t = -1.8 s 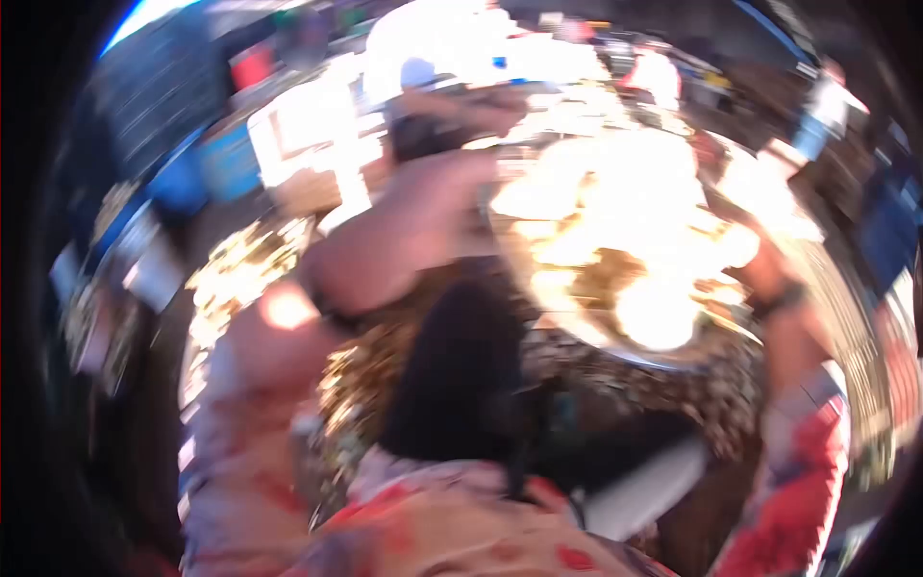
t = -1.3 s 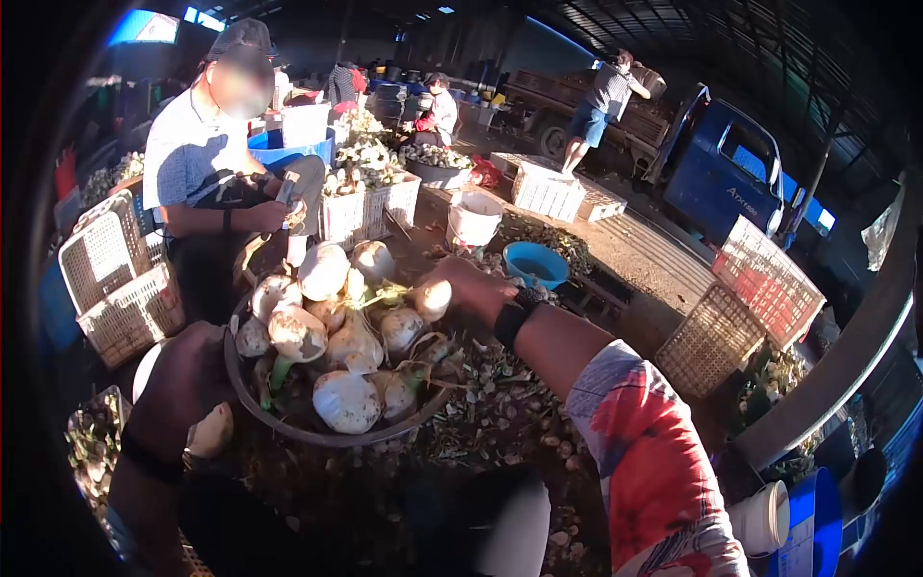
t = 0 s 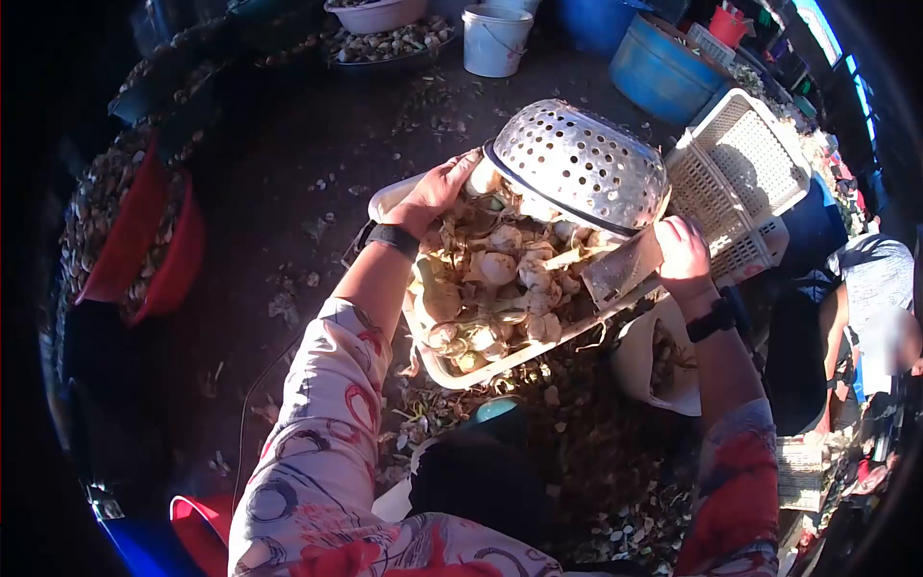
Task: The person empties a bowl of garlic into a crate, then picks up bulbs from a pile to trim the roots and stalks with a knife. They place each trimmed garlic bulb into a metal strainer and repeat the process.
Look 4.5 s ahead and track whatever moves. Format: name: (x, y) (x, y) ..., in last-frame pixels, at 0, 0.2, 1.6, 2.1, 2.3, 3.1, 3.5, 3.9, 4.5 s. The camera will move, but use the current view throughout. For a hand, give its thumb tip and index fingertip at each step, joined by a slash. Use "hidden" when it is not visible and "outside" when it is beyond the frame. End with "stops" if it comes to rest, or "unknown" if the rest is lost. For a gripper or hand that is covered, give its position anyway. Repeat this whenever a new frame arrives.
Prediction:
perforated metal strainer: (580, 166) (624, 173) (760, 430) (709, 561) (675, 574) outside (652, 570) stops
cleaver knife: (620, 270) (671, 284) (808, 524) outside (733, 563) hidden hidden hidden hidden
batch of trimmed garlic: (516, 231) (578, 207) stops
large white garlic bulb: hidden hidden hidden hidden hidden hidden (503, 293) (366, 163) (396, 189)
left hand: (474, 155)/(481, 158) (475, 175)/(481, 164) (543, 241)/(538, 208) (562, 280)/(557, 219) (604, 196)/(597, 148) (541, 245)/(534, 208) (533, 223)/(520, 197) (386, 125)/(386, 135) (404, 181)/(373, 182)
right hand: (663, 245)/(657, 231) (697, 250)/(699, 243) (776, 512)/(783, 511) outside outside outside outside stops

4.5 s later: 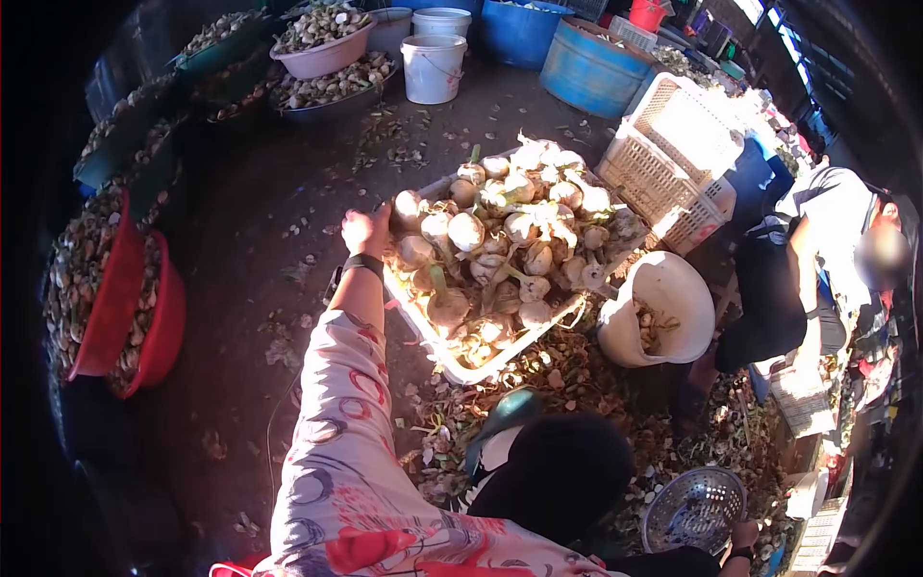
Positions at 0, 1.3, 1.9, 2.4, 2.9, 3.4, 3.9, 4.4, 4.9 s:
perforated metal strainer: (695, 514) (693, 524) (692, 526) (691, 518) (693, 553) (678, 569) (691, 571) outside outside
left hand: (389, 208)/(359, 214) (414, 210)/(409, 205) (402, 191)/(405, 183) (607, 151)/(611, 143) unknown
right hand: (733, 520)/(740, 523) (738, 529)/(742, 532) (732, 536)/(737, 534) (727, 530)/(735, 531) (728, 562)/(729, 561) (711, 574)/(710, 573) outside outside outside

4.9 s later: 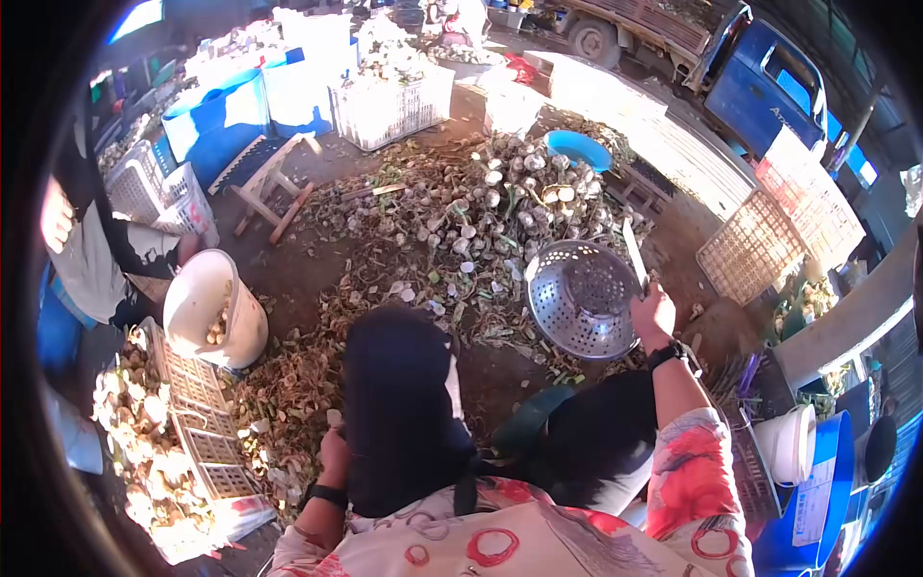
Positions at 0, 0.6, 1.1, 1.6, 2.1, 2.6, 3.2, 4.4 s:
perforated metal strainer: (584, 299) (609, 272) (622, 305) (628, 292) (643, 319) (614, 292) (599, 306) (477, 336)
cleaver knife: (635, 252) (661, 244) (661, 263) (676, 260) (687, 282) (660, 247) (651, 248) (527, 294)
left hand: (355, 429)/(349, 426) (369, 429)/(365, 427) (279, 329)/(282, 328) (312, 430)/(321, 435) (289, 351)/(291, 344) (247, 402)/(253, 404) (254, 381)/(259, 378) (321, 311)/(311, 310)
right hand: (639, 300)/(647, 290) (653, 289)/(659, 287) (660, 309)/(665, 304) (669, 301)/(674, 300) (679, 324)/(685, 321) (658, 291)/(661, 283) (654, 298)/(660, 286) (535, 323)/(533, 316)

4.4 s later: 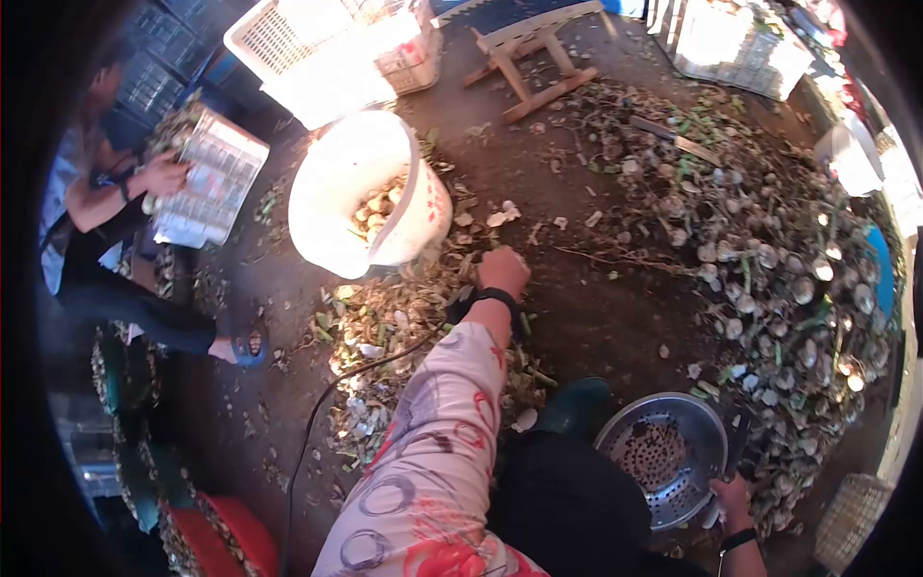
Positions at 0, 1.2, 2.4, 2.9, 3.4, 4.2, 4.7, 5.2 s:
perforated metal strainer: (660, 460) (630, 466) stops
cleaver knife: (737, 444) (781, 516) outside (742, 502) (777, 472) (794, 490) (803, 494) (809, 489)
garlic bulb with dry stalk: hidden (530, 409) hidden (772, 499) (783, 470) (785, 463) (796, 454) (781, 482)
left hand: (525, 264)/(512, 254) (533, 424)/(526, 402) unknown
right hand: (712, 485)/(718, 468) (747, 544)/(758, 537) unknown

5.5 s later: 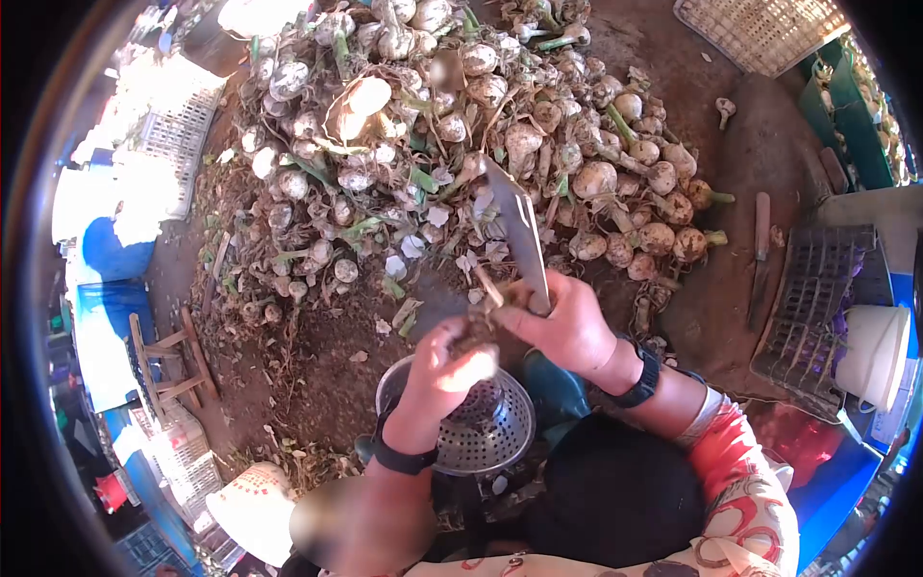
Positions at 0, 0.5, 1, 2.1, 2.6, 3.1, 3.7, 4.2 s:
cleaver knife: (516, 224) (548, 261) hidden (451, 494) (510, 266) (531, 246) (552, 226) (535, 243)
large garlic bulb with stalk: hidden hidden hidden (443, 389) (433, 370) (416, 400) (460, 413) (460, 413)
small garlic bulb: hidden hidden hidden hidden hidden hidden (408, 229) (513, 328)
left hand: (494, 355)/(487, 332) (451, 346)/(455, 340) (453, 378)/(455, 375) (414, 433)/(427, 396) (460, 429)/(398, 346) (432, 414)/(411, 357) (392, 239)/(392, 232) (494, 341)/(488, 338)
right hand: (506, 311)/(520, 305) (560, 303)/(569, 303) (620, 227)/(620, 209) (505, 442)/(504, 425) (546, 309)/(557, 301) (553, 312)/(559, 307) (549, 284)/(555, 282) (515, 326)/(524, 326)

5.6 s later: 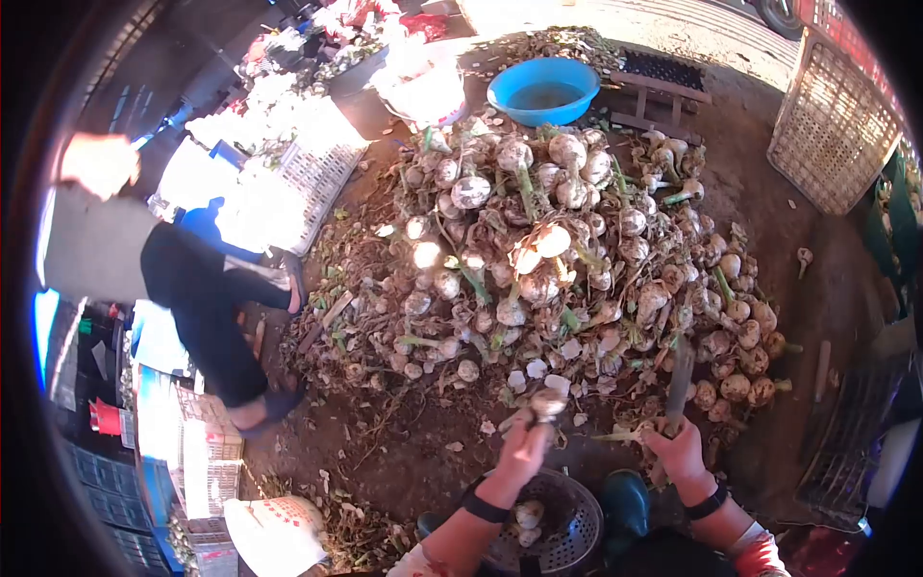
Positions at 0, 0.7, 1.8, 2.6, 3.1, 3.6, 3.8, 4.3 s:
cleaver knife: (679, 378) (729, 468) (690, 409) (552, 540) (602, 465) (631, 434) (639, 405) (652, 403)
small garlic bulb: (547, 407) (589, 555) (608, 488) hidden hidden hidden hidden hidden
garlic bulb with green stalk: hidden (560, 529) (589, 485) (580, 495) (571, 504) (572, 487) (559, 464) (566, 475)
left hand: (544, 426)/(551, 420) (562, 559)/(569, 538) (607, 494)/(598, 474) (594, 510)/(575, 478) (585, 511)/(576, 477) (583, 490)/(566, 459) (575, 477)/(552, 438) (571, 487)/(574, 462)
right hand: (645, 433)/(653, 427) (662, 536)/(665, 527) (637, 466)/(643, 460) (614, 526)/(624, 511) (639, 480)/(648, 473) (649, 461)/(654, 456) (648, 448)/(653, 441) (652, 440)/(657, 441)

